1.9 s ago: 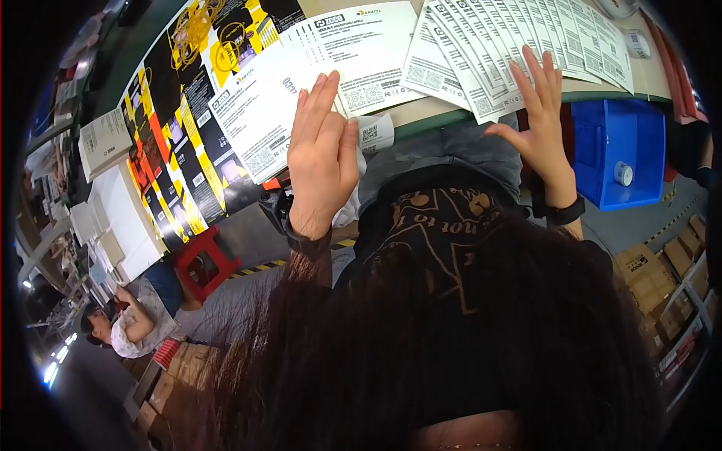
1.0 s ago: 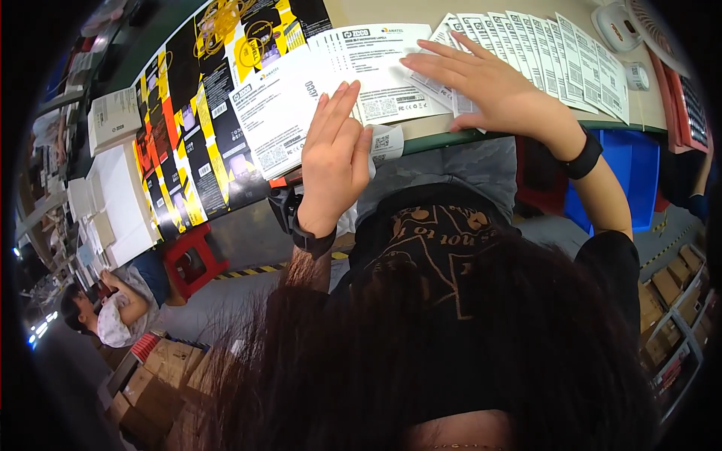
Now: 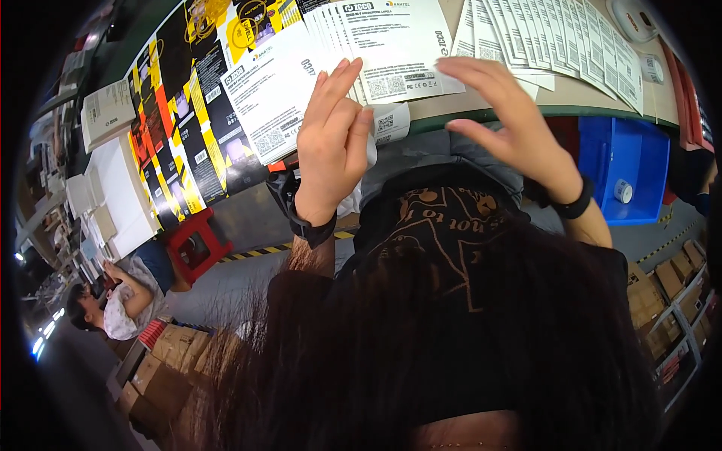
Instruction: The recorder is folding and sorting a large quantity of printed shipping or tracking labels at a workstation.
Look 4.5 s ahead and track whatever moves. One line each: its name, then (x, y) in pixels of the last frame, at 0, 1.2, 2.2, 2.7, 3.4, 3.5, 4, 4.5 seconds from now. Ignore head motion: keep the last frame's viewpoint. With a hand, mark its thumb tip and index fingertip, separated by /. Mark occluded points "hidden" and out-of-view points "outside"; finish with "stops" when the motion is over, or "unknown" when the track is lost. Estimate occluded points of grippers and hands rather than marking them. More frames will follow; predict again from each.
white sticker backing strip: (389, 123) (391, 114) (406, 122) (399, 123) (385, 132) stops
QR code sticker: hidden (397, 106) (430, 23) hidden hidden hidden hidden hidden
QR code sticker: hidden hidden (428, 134) (463, 45) (411, 50) (411, 49) (407, 50) (403, 43)
left hand: (369, 109)/(360, 118) (404, 117)/(395, 88) (419, 108)/(408, 103) (375, 110)/(372, 108) (356, 132)/(360, 124) (357, 132)/(360, 125) (358, 133)/(361, 126) (353, 128)/(356, 120)
right hand: (467, 109)/(442, 69) (418, 129)/(418, 117) (437, 110)/(446, 35) (479, 48)/(515, 0) (426, 44)/(454, 1) (428, 44)/(453, 0) (421, 50)/(436, 13) (388, 54)/(418, 0)

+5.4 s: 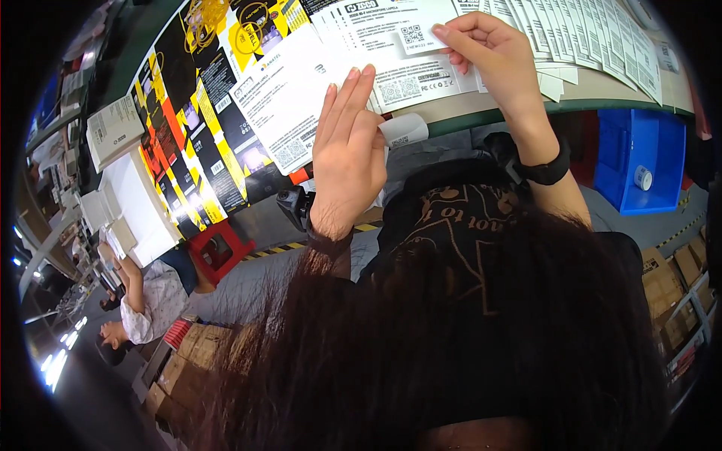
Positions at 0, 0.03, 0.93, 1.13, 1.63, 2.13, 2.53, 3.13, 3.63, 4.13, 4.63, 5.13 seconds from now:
white sticker backing strip: (403, 131) (403, 131) (402, 131) (404, 129) (402, 129) (398, 128) (386, 125) (403, 136) (403, 133) (409, 150) (397, 134) (395, 133)
white printed card: (408, 46) (408, 46) (408, 46) (408, 46) (409, 50) (494, 58) (494, 58) (494, 58) (494, 58) (494, 58) (494, 58) hidden
QR code sticker: hidden hidden hidden hidden hidden hidden (393, 129) (420, 104) (418, 13) (437, 3) hidden hidden
QR code sticker: hidden hidden hidden hidden hidden hidden (403, 148) (423, 127) (417, 122) (436, 119) (416, 41) (413, 43)
left hand: (371, 129)/(376, 122) (371, 129)/(376, 122) (366, 127)/(374, 121) (366, 125)/(376, 120) (373, 125)/(375, 120) (368, 126)/(371, 121) (361, 127)/(374, 93) (410, 138)/(399, 136) (423, 118)/(400, 105) (416, 136)/(406, 131) (371, 137)/(371, 129) unknown
right hand: (441, 34)/(440, 33) (440, 34)/(439, 35) (409, 54)/(452, 37) (417, 31)/(435, 22) (386, 94)/(364, 39) (439, 104)/(433, 84) (419, 138)/(419, 129) (441, 106)/(432, 86) (442, 116)/(445, 31) (447, 102)/(452, 12) (442, 44)/outside (434, 44)/outside

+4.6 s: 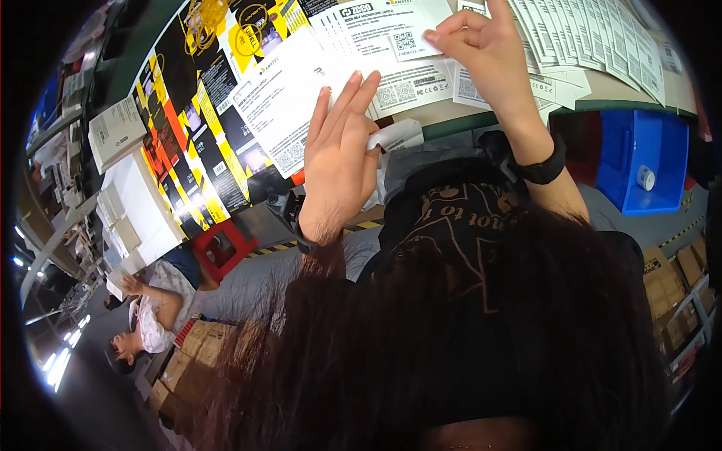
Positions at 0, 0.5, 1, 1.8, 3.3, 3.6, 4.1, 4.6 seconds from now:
white printed card: (402, 56) (402, 56) (402, 56) (484, 54) (489, 58) (489, 58) hidden hidden
white printed card: hidden hidden hidden (394, 55) (394, 55) (394, 55) (394, 55) (436, 59)
right hand: (441, 46)/outside (433, 46)/outside (417, 43)/outside (461, 81)/(442, 37) (418, 44)/(422, 43) (418, 48)/(437, 31) (408, 42)/(409, 10) (418, 114)/(396, 57)

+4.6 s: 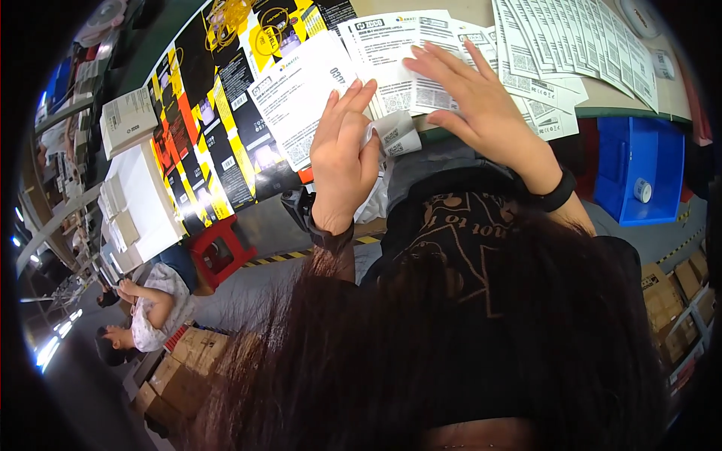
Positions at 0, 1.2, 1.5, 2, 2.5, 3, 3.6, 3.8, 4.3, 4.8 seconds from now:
white sticker backing strip: (395, 134) (393, 130) (392, 132) (394, 132) (392, 131) (393, 136) (423, 138) (432, 144) (442, 133) (434, 129)
white printed card: (446, 65) (502, 77) (501, 65) (510, 63) stops
QR code sticker: hidden (395, 129) (393, 130) (395, 129) (394, 127) (400, 138) (421, 122) (432, 119) (475, 65) (455, 27)
QR code sticker: hidden (402, 145) (401, 145) (403, 144) (402, 143) (408, 151) (430, 154) (435, 159) (461, 125) (460, 120)
left hand: (369, 130)/(371, 123) (359, 124)/(370, 100) (360, 125)/(369, 105) (361, 124)/(368, 109) (362, 122)/(366, 117) (369, 132)/(376, 124) (415, 130)/(407, 116) (421, 127)/(411, 118) (428, 132)/(422, 127) (434, 119)/(418, 102)
right hand: (426, 119)/(409, 63) (495, 128)/(472, 97) (505, 109)/(483, 73) (455, 142)/(445, 78) (464, 156)/(469, 76) (409, 136)/(399, 111) (444, 122)/(443, 113) (450, 119)/(449, 112) (495, 67)/(493, 38) (475, 113)/(473, 40)

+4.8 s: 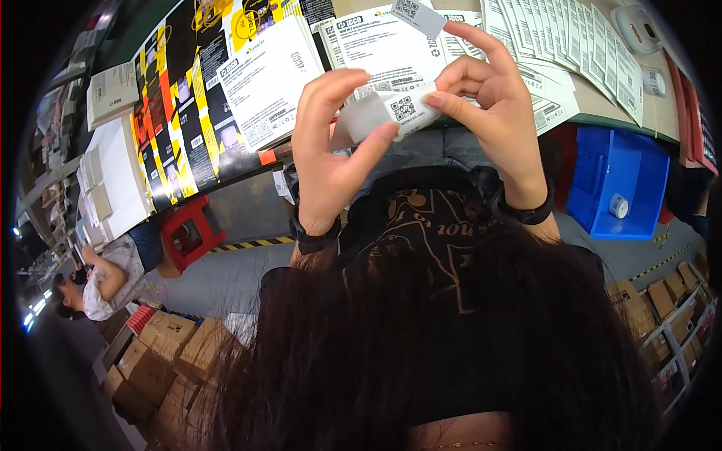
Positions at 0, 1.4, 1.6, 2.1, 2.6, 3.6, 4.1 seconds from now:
white sticker backing strip: (386, 115) (419, 153) (423, 157) (424, 157) hidden hidden (412, 162)
white printed card: (390, 54) (390, 54) (390, 54) (390, 54) (390, 54) (394, 51) (444, 44)
QR code sticker: (413, 107) (393, 46) (389, 51) (389, 51) (390, 51) hidden hidden
left hand: (386, 105)/(372, 87) (414, 148)/(401, 144) (416, 151)/(401, 147) (418, 154)/(403, 149) unknown
right hand: (430, 101)/(437, 29) (412, 47)/outside (408, 48)/outside unknown

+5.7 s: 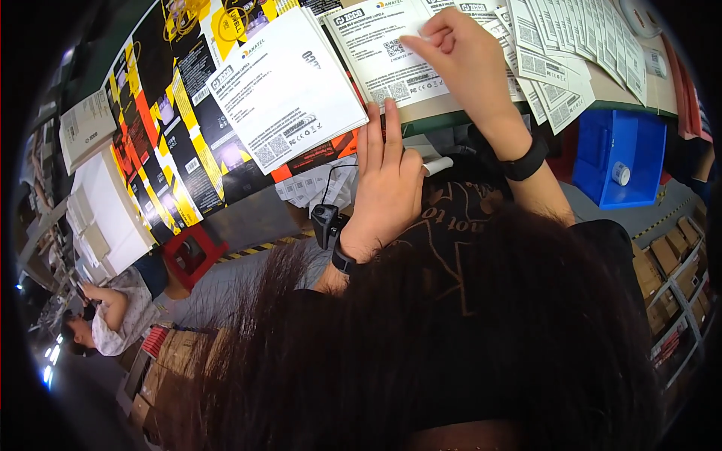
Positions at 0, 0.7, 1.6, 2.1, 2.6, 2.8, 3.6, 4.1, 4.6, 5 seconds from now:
white sticker backing strip: (437, 165) (431, 161) (436, 154) hidden hidden hidden (432, 132) (446, 148) (437, 158) (472, 154)
white printed card: (395, 51) (393, 42) (423, 41) (442, 39) (471, 29) (483, 33) (495, 40) (495, 40) (495, 40) hidden
QR code sticker: (403, 47) hidden (430, 34) hidden hidden hidden hidden hidden hidden hidden
QR code sticker: hidden hidden hidden hidden hidden hidden hidden (449, 131) (446, 130) (425, 50)
left hand: (417, 168)/(407, 162) (418, 166)/(409, 159) (416, 156)/(409, 148) (409, 151)/(407, 132) (428, 143)/(425, 125) (422, 151)/(416, 136) (416, 136)/(431, 120) (443, 138)/(436, 130) (439, 131)/(431, 135) (450, 149)/(449, 150)
right hand: (419, 43)/(425, 23) (385, 96)/(339, 71) (398, 104)/(387, 32) (413, 102)/(418, 23) (420, 77)/(433, 8) (437, 64)/(449, 9) (460, 144)/(450, 103) (467, 130)/(459, 98) (468, 118)/(464, 109) (447, 34)/(444, 27)

